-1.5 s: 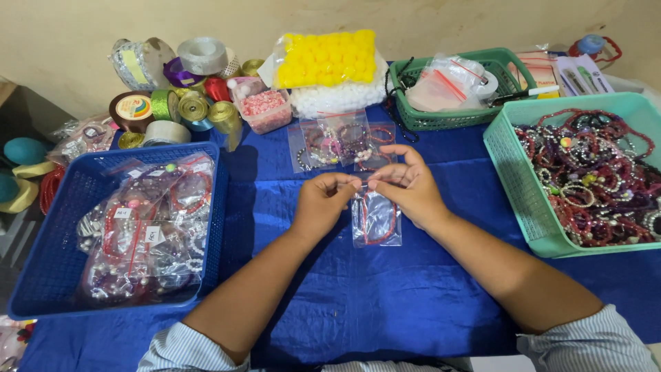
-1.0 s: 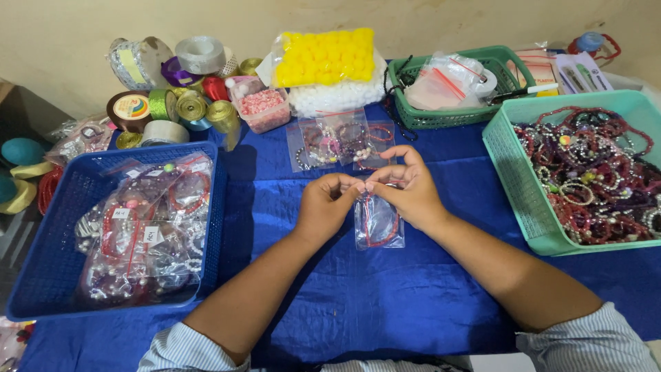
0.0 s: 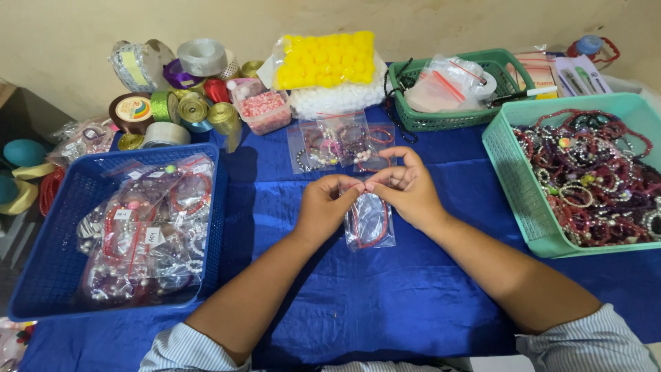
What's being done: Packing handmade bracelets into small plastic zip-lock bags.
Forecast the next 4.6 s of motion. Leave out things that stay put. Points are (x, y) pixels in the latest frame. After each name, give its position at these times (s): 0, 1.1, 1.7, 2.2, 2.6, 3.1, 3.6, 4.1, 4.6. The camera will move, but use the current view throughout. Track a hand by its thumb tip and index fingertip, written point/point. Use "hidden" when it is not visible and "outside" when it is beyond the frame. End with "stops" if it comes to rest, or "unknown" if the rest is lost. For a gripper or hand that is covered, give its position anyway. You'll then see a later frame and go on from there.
zip-lock bag with red bead bracelet: (369, 220) (369, 207) (369, 193) (366, 172) (375, 157) (383, 144) (395, 156) stops
left hand: (361, 188)/(361, 188) (349, 176)/(356, 177) (361, 193)/(360, 181) (356, 174)/(353, 165) (354, 177)/(347, 150) (362, 155)/(370, 135) (375, 158)/(374, 145) (412, 126)/(411, 109) (443, 89)/(450, 81)
right hand: (373, 186)/(382, 155) (387, 173)/(390, 152) (394, 163)/(394, 147) (384, 180)/(392, 166) (394, 169)/(394, 159) (392, 145)/(393, 131) (395, 150)/(397, 141) (429, 108)/(432, 103) (476, 90)/(477, 86)

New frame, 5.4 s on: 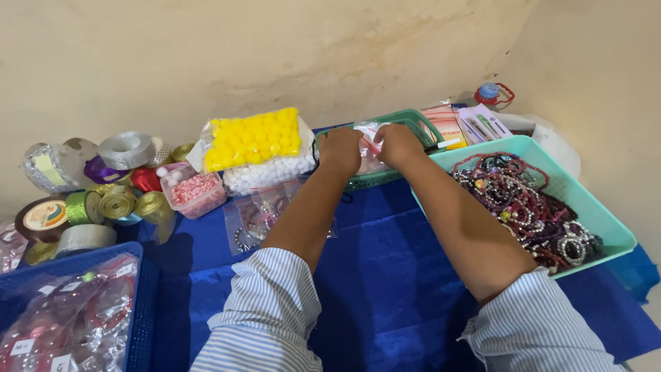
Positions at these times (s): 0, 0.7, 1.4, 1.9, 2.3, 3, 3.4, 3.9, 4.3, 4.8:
small clear zip-lock bag: hidden hidden (368, 145) (366, 140) (360, 141) (303, 224) (281, 263) (277, 266) (275, 272) (280, 271)
left hand: (352, 150)/(361, 137) (359, 150)/(358, 143) (361, 155)/(360, 146) (360, 152)/(358, 153) (347, 149)/(348, 151) (294, 242)/(292, 238) (275, 288)/(274, 286) (269, 298)/(267, 292) (276, 306)/(267, 305) (272, 298)/(269, 296)
right hand: (382, 158)/(377, 143) (381, 148)/(378, 147) (380, 151)/(379, 142) (379, 150)/(380, 146) (375, 149)/(374, 147) (326, 241)/(326, 234) (299, 286)/(298, 279) (290, 294)/(289, 288) (286, 291)/(287, 286) (280, 298)/(283, 293)

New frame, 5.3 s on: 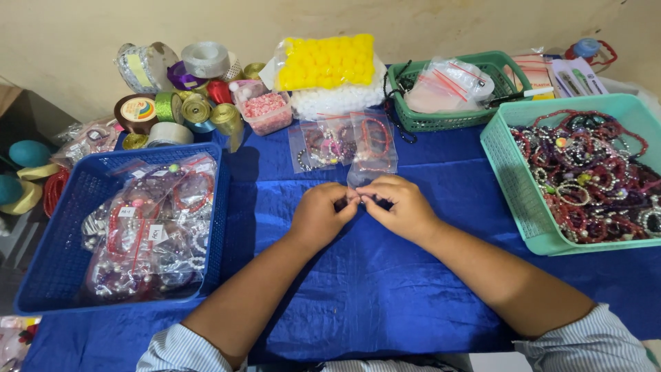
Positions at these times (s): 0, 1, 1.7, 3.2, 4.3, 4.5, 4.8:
small clear zip-lock bag: (367, 177) (364, 185) (367, 192) (358, 187) (358, 189) (358, 194) (356, 195)
left hand: (357, 204)/(354, 198) (350, 204)/(341, 205) (359, 205)/(343, 196) (353, 199)/(348, 183) (351, 193)/(347, 190) (350, 193)/(350, 189) (348, 187)/(349, 192)
right hand: (364, 201)/(361, 191) (376, 195)/(371, 196) (382, 191)/(373, 189) (383, 187)/(373, 188) (381, 188)/(368, 189) (379, 190)/(367, 190) (376, 191)/(362, 194)

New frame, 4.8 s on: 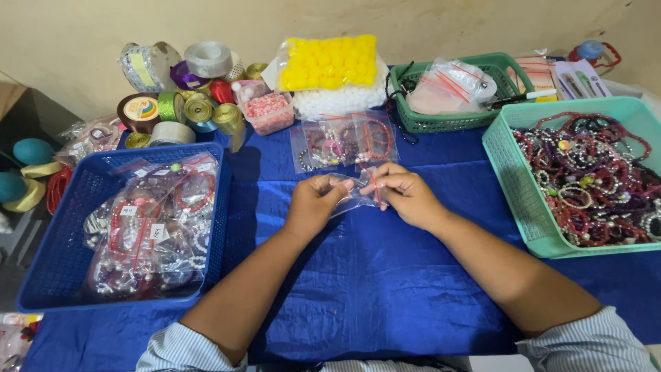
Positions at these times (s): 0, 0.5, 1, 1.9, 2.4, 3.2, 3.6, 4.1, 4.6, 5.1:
small clear zip-lock bag: (357, 192) (358, 187) (358, 181) (362, 174) (356, 172) (354, 178) (361, 177) (359, 179) (336, 181) (336, 181)
left hand: (349, 185)/(350, 190) (341, 179)/(342, 185) (333, 173)/(334, 180) (337, 176)/(339, 178) (330, 170)/(333, 174) (333, 173)/(324, 156) (339, 179)/(330, 166) (347, 180)/(337, 168) (421, 186)/(418, 175) (539, 154)/(537, 140)
right hand: (377, 189)/(364, 191) (383, 184)/(369, 173) (387, 181)/(373, 167) (391, 176)/(379, 161) (385, 182)/(376, 154) (386, 190)/(384, 174) (391, 181)/(390, 175) (404, 178)/(404, 171) (436, 177)/(440, 161) (566, 141)/(570, 131)

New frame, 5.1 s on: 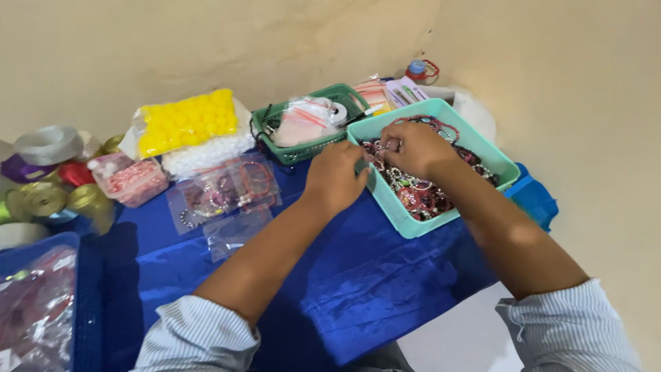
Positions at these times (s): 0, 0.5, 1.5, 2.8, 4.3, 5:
black and silver bracelet with orange bead: (390, 147) (416, 144) (419, 143) (386, 144) (370, 123) (291, 179)
left hand: (367, 173)/(362, 163) (398, 151)/(399, 150) (401, 149)/(404, 140) (374, 129)/(373, 126) (359, 118)/(360, 124) (273, 177)/(279, 176)
right hand: (387, 156)/(388, 148) (424, 149)/(419, 147) (416, 153)/(417, 143) (393, 164)/(400, 155) (385, 137)/(382, 130) (301, 174)/(301, 170)

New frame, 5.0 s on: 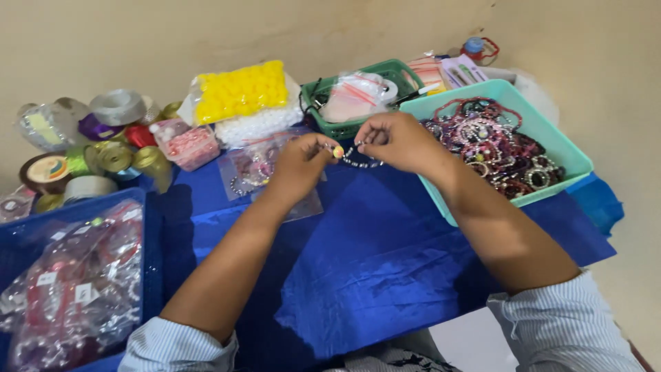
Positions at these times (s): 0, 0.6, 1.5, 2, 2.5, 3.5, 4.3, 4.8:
small clear zip-lock bag: (302, 206) (302, 206) (302, 206) (302, 206) (263, 225) (271, 231) (277, 224) (277, 229)
black and silver bracelet with orange bead: (351, 154) (322, 205) (295, 218) (295, 217) (301, 216) (298, 206) (296, 200) (288, 211)
black and silver bead bracelet: (372, 162) (353, 188) stops
left hand: (332, 151)/(337, 150) (309, 205)/(312, 200) (270, 228)/(274, 211) (272, 243)/(272, 205) (279, 237)/(271, 206) (276, 221)/(273, 211) (278, 215)/(272, 204) (278, 214)/(268, 206)
right hand: (361, 150)/(360, 146) (333, 209)/(331, 199) (308, 206)/(305, 200) (321, 198)/(312, 191) (331, 201)/(328, 195) (296, 216)/(297, 205) (298, 208)/(290, 197) (299, 211)/(294, 203)

